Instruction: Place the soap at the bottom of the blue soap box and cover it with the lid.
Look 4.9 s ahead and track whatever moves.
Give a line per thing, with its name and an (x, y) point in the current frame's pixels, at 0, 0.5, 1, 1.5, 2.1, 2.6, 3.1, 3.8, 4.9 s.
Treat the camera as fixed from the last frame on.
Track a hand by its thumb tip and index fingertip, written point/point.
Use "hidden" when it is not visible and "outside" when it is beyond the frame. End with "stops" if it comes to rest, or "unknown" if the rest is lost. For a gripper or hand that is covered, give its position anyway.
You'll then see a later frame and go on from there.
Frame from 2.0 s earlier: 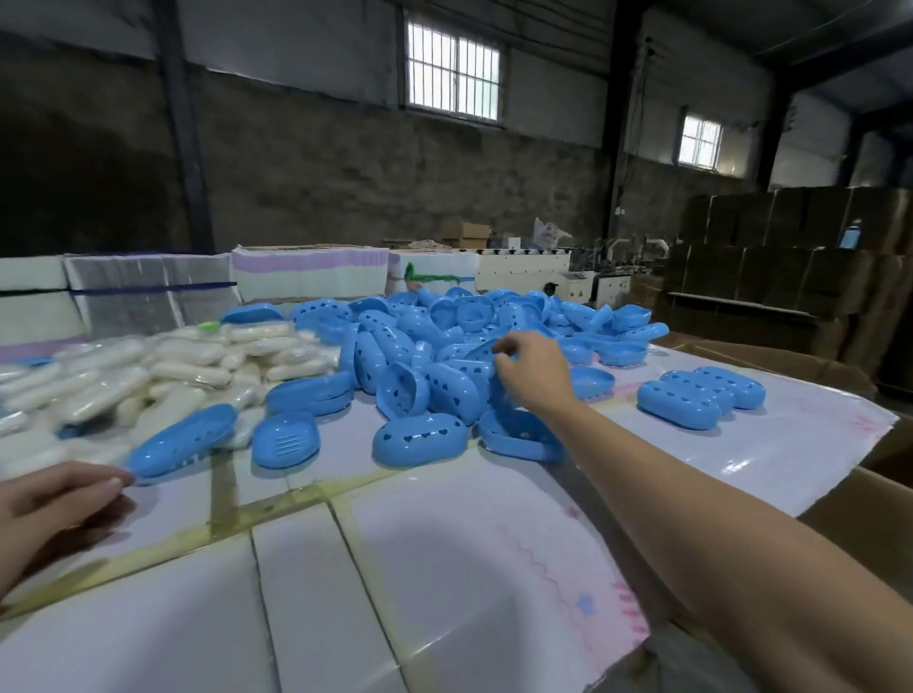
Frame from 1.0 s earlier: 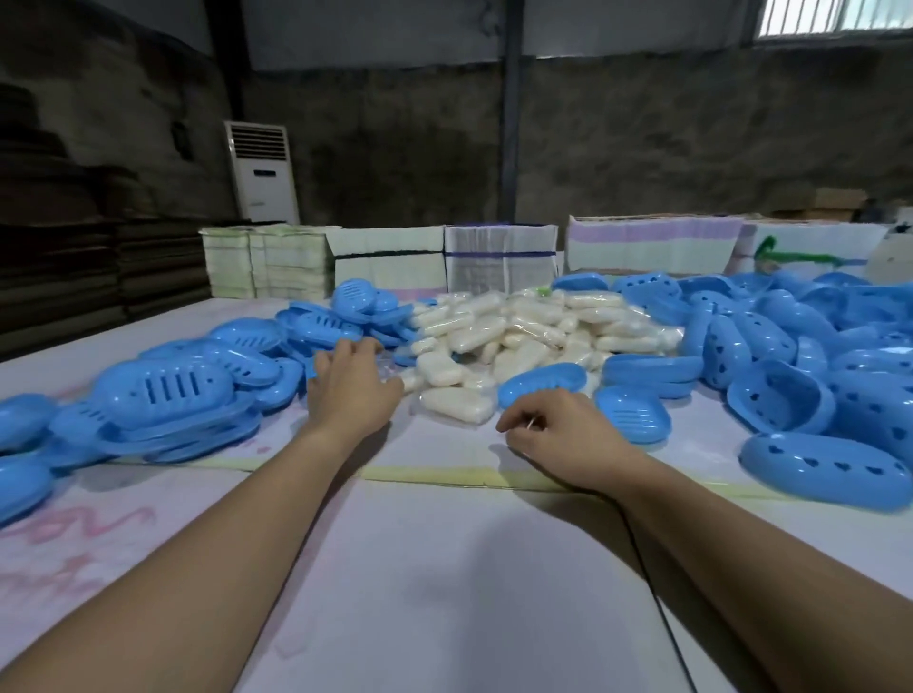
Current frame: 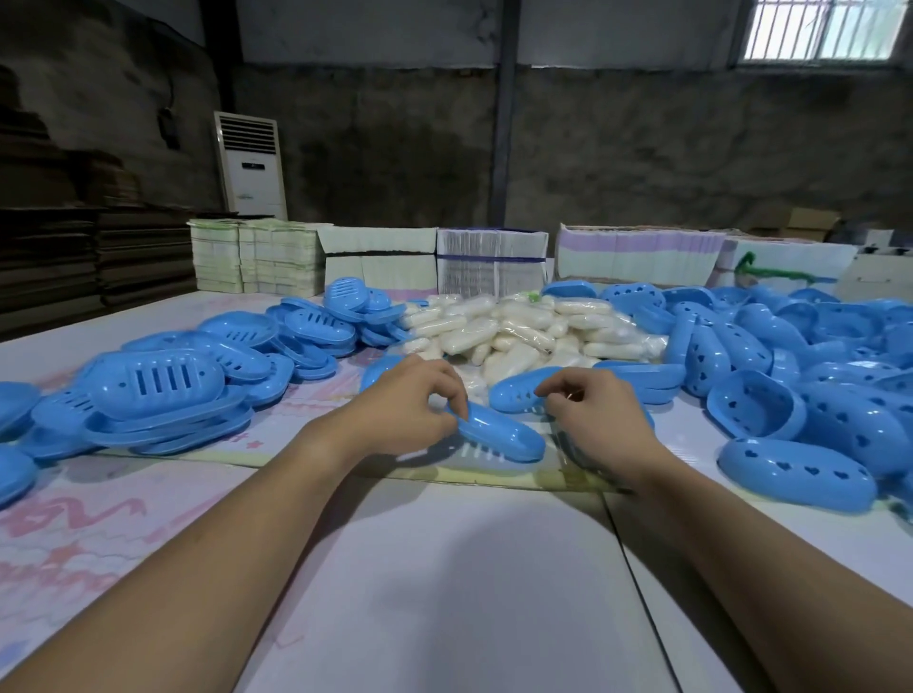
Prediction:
blue slotted soap box base: (496, 432) (490, 454) (490, 454) (490, 454) (490, 454) (513, 454) (521, 451) (520, 452) (525, 460)
white wrapped soap bar: (454, 405) (454, 405) (450, 411) (442, 387) (503, 448) (507, 438) (520, 439) (523, 438) hidden
blue perforated soap box lid: (755, 406) (755, 406) (755, 406) (755, 406) (755, 406) (755, 406) (710, 411) (649, 418) (519, 426)
left hand: (449, 418)/(467, 426) (431, 416)/(454, 381) (455, 419)/(452, 392) (460, 410)/(437, 373) (506, 454)/(514, 430) (507, 465)/(512, 407) (508, 466)/(513, 413) (505, 466)/(511, 415) (514, 458)/(510, 397)
right hand: (552, 395)/(533, 391) (513, 434)/(494, 428) (515, 425)/(498, 420) (577, 376)/(559, 370) (606, 383)/(607, 367) (593, 399)/(586, 360) (722, 386)/(718, 362) (633, 376)/(642, 404) (514, 400)/(503, 386)

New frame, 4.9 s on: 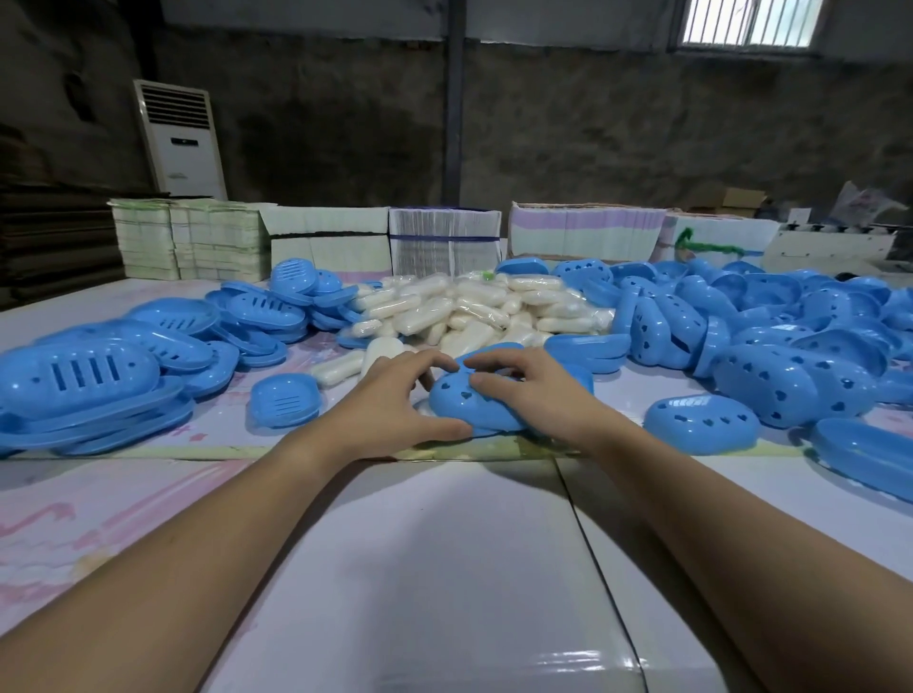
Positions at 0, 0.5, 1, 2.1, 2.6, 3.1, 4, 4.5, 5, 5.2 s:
blue slotted soap box base: (478, 430) (469, 429) (461, 391) (451, 386) (464, 378) (475, 379) outside outside outside outside
blue perforated soap box lid: (475, 400) (474, 397) (472, 383) (456, 379) (466, 369) (475, 370) outside outside outside outside
left hand: (470, 431)/(465, 372) (452, 434)/(444, 362) (449, 387)/(440, 350) (457, 354)/(454, 338) (453, 370)/(452, 335) (459, 359)/(450, 344) (461, 373)/(475, 385) unknown
right hand: (469, 375)/(459, 362) (474, 418)/(455, 357) (475, 381)/(467, 337) (448, 386)/(452, 328) (465, 366)/(472, 330) (476, 366)/(481, 322) outside unknown

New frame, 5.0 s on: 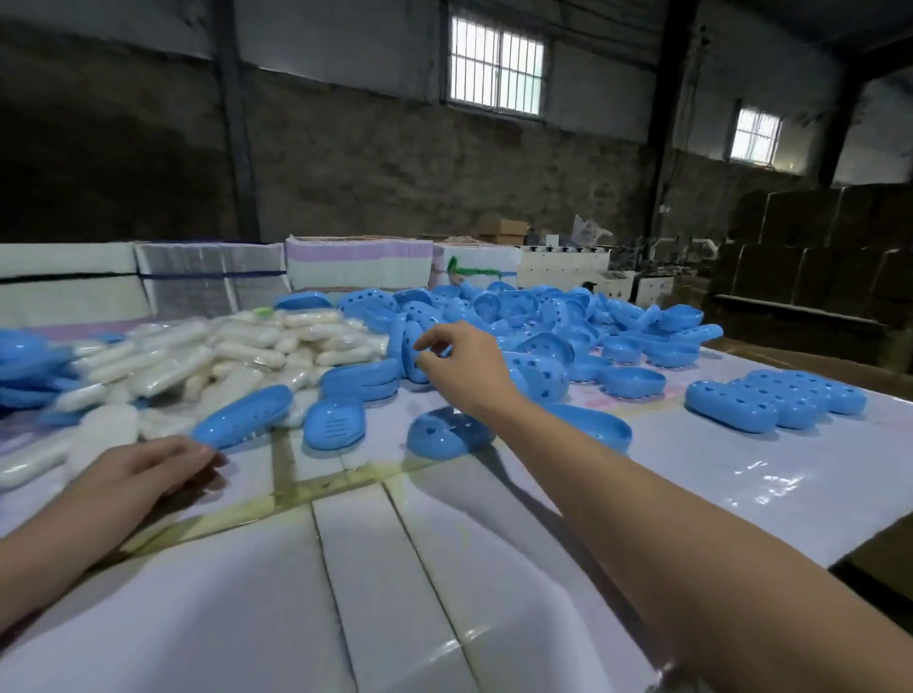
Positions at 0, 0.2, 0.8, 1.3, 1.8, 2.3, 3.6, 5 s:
blue slotted soap box base: outside outside hidden hidden (187, 503) (187, 511) (187, 511) (237, 488)
white wrapped soap bar: (104, 434) (104, 434) (104, 434) (104, 434) (104, 434) (108, 431) (188, 496) (236, 470)
blue perforated soap box lid: (449, 433) (449, 433) (449, 433) (449, 433) (449, 433) (449, 433) (449, 433) (259, 415)
left hand: (198, 460)/(214, 476) (197, 471)/(214, 472) (32, 446)/(11, 418) outside (212, 491)/(216, 428) (141, 447)/(70, 453) (198, 478)/(199, 450) (232, 504)/(229, 429)
right hand: (421, 353)/(413, 349) (264, 407)/(259, 403) (219, 462)/(195, 454) (233, 452)/(207, 448) (264, 416)/(242, 416) (221, 460)/(194, 464) (344, 370)/(327, 371) (271, 418)/(248, 361)

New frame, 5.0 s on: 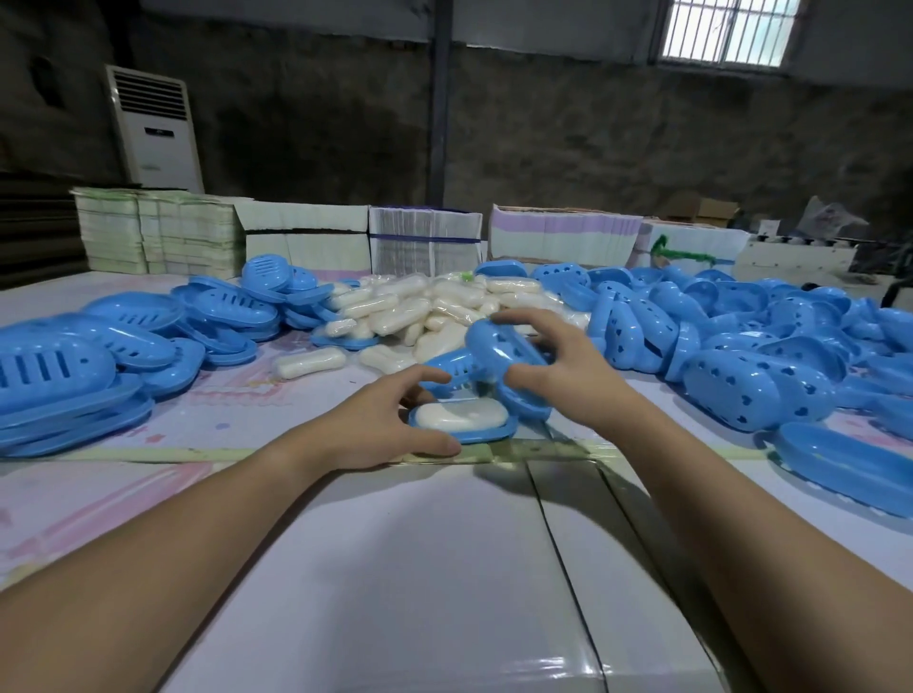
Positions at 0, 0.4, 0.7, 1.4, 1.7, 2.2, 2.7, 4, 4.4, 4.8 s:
blue slotted soap box base: (465, 430) (456, 410) (452, 395) (446, 392) (429, 355) (431, 361) (475, 354) outside outside hidden
white wrapped soap bar: (462, 414) (408, 389) hidden hidden hidden hidden hidden hidden hidden hidden
blue perforated soap box lid: (509, 369) (466, 393) (461, 387) (452, 387) (432, 347) (434, 353) (478, 343) outside outside hidden
left hand: (459, 444)/(456, 376) (446, 415)/(440, 358) (439, 377)/(441, 363) (431, 354)/(447, 365) (401, 322)/(426, 333) (415, 332)/(425, 341) (438, 348)/(447, 344) (421, 397)/(435, 407) (440, 395)/(449, 400) (409, 380)/(417, 378)
right hand: (502, 374)/(487, 317) (473, 410)/(452, 344) (462, 400)/(453, 336) (448, 385)/(446, 335) (443, 394)/(451, 323) (457, 376)/(450, 341) (474, 353)/(472, 314) (782, 379)/(777, 363) (475, 355)/(473, 345) (433, 390)/(415, 364)

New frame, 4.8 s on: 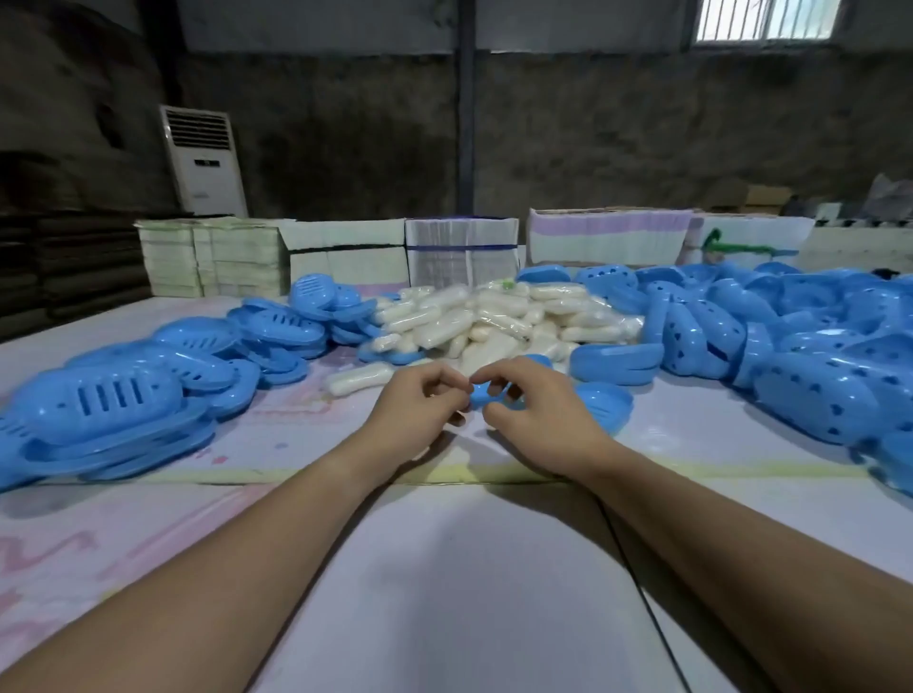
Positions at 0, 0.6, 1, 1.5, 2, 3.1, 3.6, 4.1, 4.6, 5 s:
blue slotted soap box base: hidden hidden (164, 340) (429, 384) (466, 426) (498, 435) (502, 433) (502, 433) (496, 440) (490, 437)
white wrapped soap bar: hidden hidden hidden hidden hidden hidden (569, 388) (585, 346) (492, 428) (484, 424)
left hand: (460, 396)/(469, 394) (294, 377)/(250, 342) (263, 394)/(257, 357) (454, 397)/(456, 379) (486, 444)/(474, 408) (499, 457)/(494, 397) (502, 464)/(492, 400) (501, 462)/(488, 399) (501, 457)/(471, 372) (496, 449)/(473, 394)
right hand: (486, 407)/(467, 380) (453, 431)/(435, 419) (446, 438)/(432, 431) (474, 413)/(456, 409) (558, 380)/(551, 359) (559, 394)/(575, 381) (554, 406)/(572, 375) (566, 352)/(576, 326) (507, 413)/(501, 386) (507, 412)/(501, 404)

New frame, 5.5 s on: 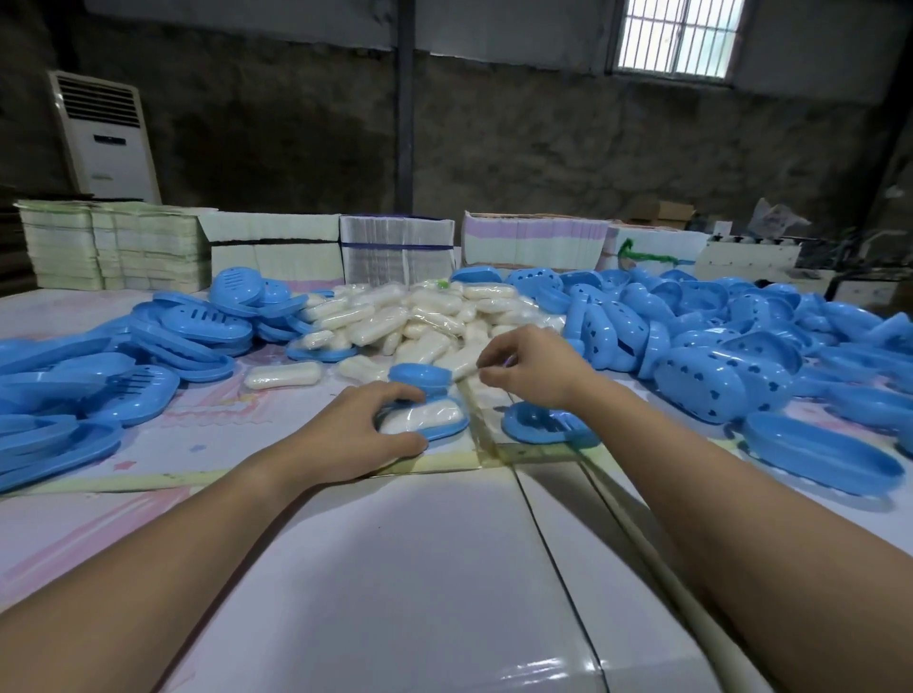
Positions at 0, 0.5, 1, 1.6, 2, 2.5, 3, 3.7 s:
blue slotted soap box base: (425, 427) (421, 442) (429, 437) (425, 435) (427, 435) (419, 432) (427, 407) (432, 404)
white wrapped soap bar: (421, 416) (420, 430) (427, 427) (422, 422) (425, 424) (390, 425) hidden hidden
blue perforated soap box lid: (699, 383) (699, 383) (610, 369) (475, 348) (451, 382) (437, 408) (443, 395) (441, 394)
left hand: (423, 439)/(427, 393) (412, 461)/(436, 388) (434, 459)/(438, 396) (428, 449)/(420, 375) (431, 449)/(421, 373) (428, 455)/(421, 370) (423, 426)/(406, 357) (431, 396)/(434, 358)
right hand: (482, 370)/(476, 365) (614, 381)/(601, 357) (604, 390)/(594, 370) (497, 365)/(488, 291) (473, 416)/(465, 347) (448, 425)/(432, 376) (442, 413)/(432, 356) (440, 403)/(430, 344)

